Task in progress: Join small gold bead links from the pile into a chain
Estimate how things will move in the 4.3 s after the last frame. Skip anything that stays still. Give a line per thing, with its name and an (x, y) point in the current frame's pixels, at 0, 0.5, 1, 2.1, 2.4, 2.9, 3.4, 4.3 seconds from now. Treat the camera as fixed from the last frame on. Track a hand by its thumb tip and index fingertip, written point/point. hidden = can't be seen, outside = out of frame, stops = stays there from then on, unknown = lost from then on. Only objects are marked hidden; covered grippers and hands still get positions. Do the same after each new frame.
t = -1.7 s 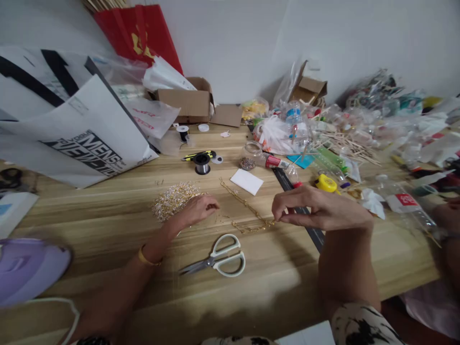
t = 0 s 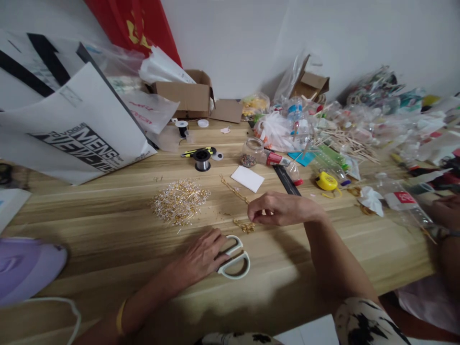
gold beaded chain: (245, 227) (237, 228) (231, 233) (207, 240) (202, 239) (195, 235) (211, 232) (211, 232)
white-handled scissors: (224, 261) (222, 284) (217, 288) stops
left hand: (231, 256)/(231, 252) (226, 278)/(230, 268) (210, 255)/(215, 253) (190, 246)/(187, 252) (181, 244)/(178, 250) (170, 242)/(170, 242) (169, 245)/(170, 249) (214, 216)/(216, 220)
right hand: (258, 221)/(254, 225) (244, 243)/(241, 246) (207, 263)/(204, 264) (236, 231)/(238, 231) (227, 228)/(232, 228) (225, 221)/(228, 223) (229, 214)/(228, 214) (227, 210)/(227, 212)

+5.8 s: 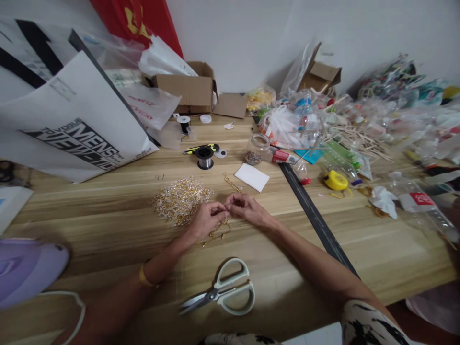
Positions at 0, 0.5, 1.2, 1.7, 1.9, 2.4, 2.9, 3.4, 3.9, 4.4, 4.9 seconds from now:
gold beaded chain: (216, 234) (216, 234) (216, 234) (216, 234) (216, 234) (216, 234) (216, 234) (216, 234) (220, 234) (216, 235) (206, 235)
left hand: (229, 215)/(229, 216) (226, 212)/(227, 215) (223, 210)/(222, 210) (221, 208)/(220, 209) (221, 208)/(221, 210) (221, 219)/(226, 219) (221, 218)/(225, 218) (221, 223)/(223, 225) (215, 228)/(214, 233) (211, 231)/(210, 235) (199, 244)/(202, 248)
right hand: (227, 208)/(227, 210) (227, 211)/(224, 206) (223, 212)/(222, 213) (223, 211)/(224, 214) (223, 209)/(224, 211) (226, 207)/(226, 208) (226, 208)/(227, 208) (225, 207)/(226, 208) (228, 216)/(225, 217) (224, 224)/(222, 224) (225, 221)/(223, 219)

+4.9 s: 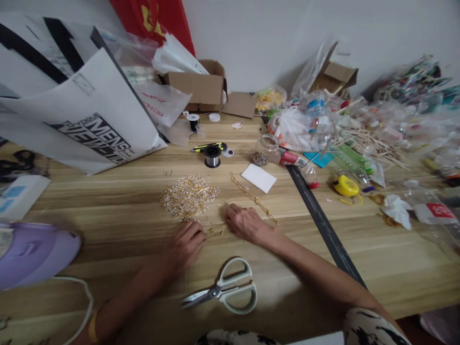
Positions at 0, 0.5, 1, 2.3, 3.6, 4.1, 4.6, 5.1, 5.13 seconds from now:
gold beaded chain: (212, 232) (204, 232) stops
left hand: (204, 240)/(206, 245) (187, 242)/(190, 247) (190, 240)/(190, 245) (209, 217)/(208, 222) (218, 230)/(221, 214) (214, 225)/(217, 211) (207, 217)/(211, 220) (198, 206)/(199, 211) (197, 206)/(199, 210)
right hand: (230, 220)/(228, 218) (225, 222)/(225, 222) (230, 213)/(230, 214) (222, 222)/(219, 183) (225, 232)/(229, 199) (216, 233)/(215, 198) (223, 205)/(220, 192) (231, 160)/(231, 157) (231, 160)/(230, 158)

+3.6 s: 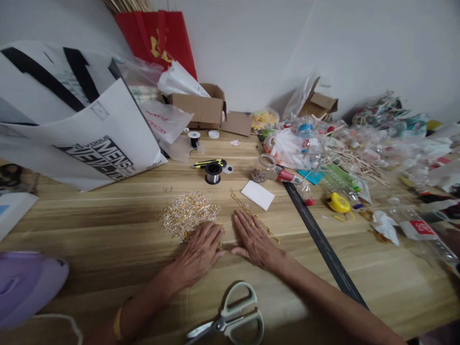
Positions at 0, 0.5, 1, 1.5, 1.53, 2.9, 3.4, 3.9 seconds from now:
left hand: (223, 252)/(225, 234) (217, 246)/(220, 231) (211, 239)/(215, 242) (202, 227)/(203, 232) (202, 227)/(203, 232) (224, 230)/(222, 232) (216, 229)/(214, 232) (208, 232)/(206, 235)
right hand: (229, 254)/(232, 218) (221, 256)/(218, 218) (228, 225)/(223, 212) (232, 178)/(231, 175) (232, 178)/(231, 176) (236, 210)/(231, 216) (239, 207)/(234, 213) (240, 205)/(236, 211)

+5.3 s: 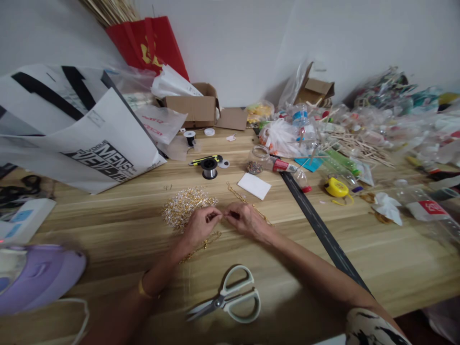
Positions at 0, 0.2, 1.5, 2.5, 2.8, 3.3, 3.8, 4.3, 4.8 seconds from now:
left hand: (221, 216)/(222, 219) (219, 217)/(221, 220) (222, 223)/(222, 229) (220, 214)/(218, 217) stops

